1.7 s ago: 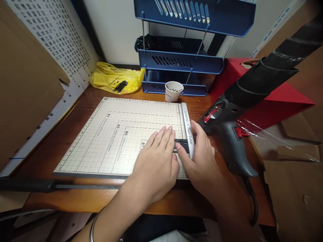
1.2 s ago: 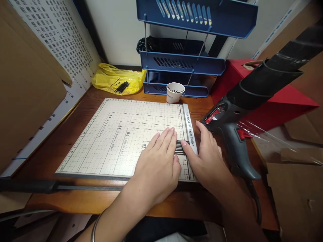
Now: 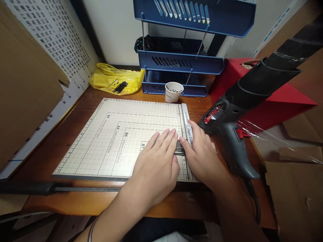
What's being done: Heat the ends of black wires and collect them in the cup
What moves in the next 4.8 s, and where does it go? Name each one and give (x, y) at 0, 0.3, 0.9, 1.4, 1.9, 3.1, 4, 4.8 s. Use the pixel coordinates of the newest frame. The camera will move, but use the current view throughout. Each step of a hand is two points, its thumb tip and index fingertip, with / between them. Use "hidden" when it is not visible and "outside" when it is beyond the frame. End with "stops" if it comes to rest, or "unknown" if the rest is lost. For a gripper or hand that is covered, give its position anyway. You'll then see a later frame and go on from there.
left hand: (178, 155)/(179, 135) (177, 155)/(179, 135) (178, 155)/(180, 136) (178, 155)/(179, 135) (181, 156)/(182, 136) (187, 160)/(185, 135) (186, 160)/(185, 141) (181, 164)/(180, 137)
right hand: (185, 137)/(187, 122) (187, 136)/(188, 122) (185, 136)/(188, 121) (185, 137)/(184, 139) (186, 139)/(185, 142) (200, 149)/(198, 129) (197, 145)/(197, 128) (202, 149)/(200, 139)

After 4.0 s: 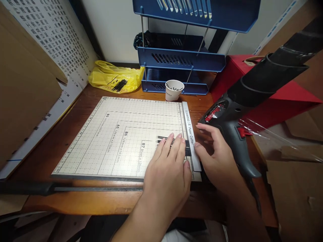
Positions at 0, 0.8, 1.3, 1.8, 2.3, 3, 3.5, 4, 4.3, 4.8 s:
left hand: (187, 159)/(186, 139) (181, 163)/(181, 136) (164, 158)/(164, 134) (165, 150)/(166, 124) (169, 157)/(161, 128) (167, 152)/(169, 139) (177, 161)/(176, 137) (178, 161)/(176, 138) (184, 164)/(176, 138) (184, 164)/(177, 138)
right hand: (197, 144)/(197, 126) (203, 148)/(201, 138) unknown

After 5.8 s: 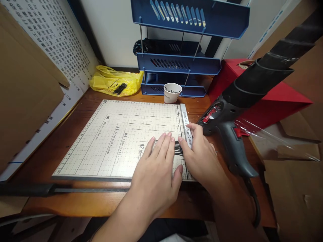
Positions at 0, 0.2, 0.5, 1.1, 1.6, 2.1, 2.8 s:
right hand: (185, 137)/(186, 128) (184, 137)/(185, 127) (182, 146)/(188, 130) (184, 145)/(188, 130) (184, 141)/(188, 127) (197, 142)/(199, 126) (184, 153)/(192, 128)

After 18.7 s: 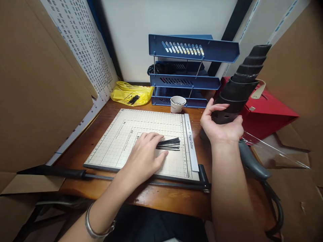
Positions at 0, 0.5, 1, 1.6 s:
bundle of short black wires: (167, 144) (170, 156) (173, 158) (170, 157)
heat gun with long black nozzle: (225, 120) (229, 118) (226, 117) (218, 117)
left hand: (165, 149)/(165, 139) (167, 157)/(167, 160) (174, 157)/(167, 164) (167, 156)/(163, 162)
right hand: (239, 112)/(217, 103) (242, 116)/(218, 105) (234, 119)/(210, 106) (187, 148)/(192, 155)

